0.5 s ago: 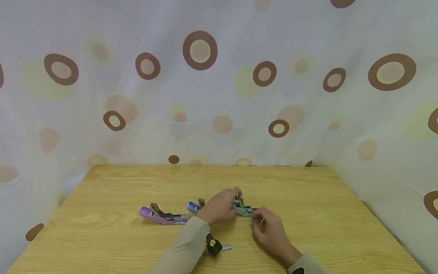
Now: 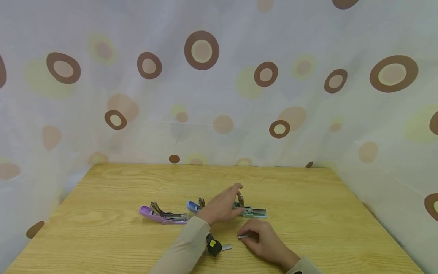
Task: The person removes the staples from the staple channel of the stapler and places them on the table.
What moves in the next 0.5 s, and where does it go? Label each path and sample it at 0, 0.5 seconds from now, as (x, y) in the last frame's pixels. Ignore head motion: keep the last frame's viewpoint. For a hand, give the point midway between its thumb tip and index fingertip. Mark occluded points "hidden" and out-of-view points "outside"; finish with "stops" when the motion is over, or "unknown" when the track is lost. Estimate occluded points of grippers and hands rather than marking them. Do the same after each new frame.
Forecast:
small silver strip of staples: (243, 237) (239, 245)

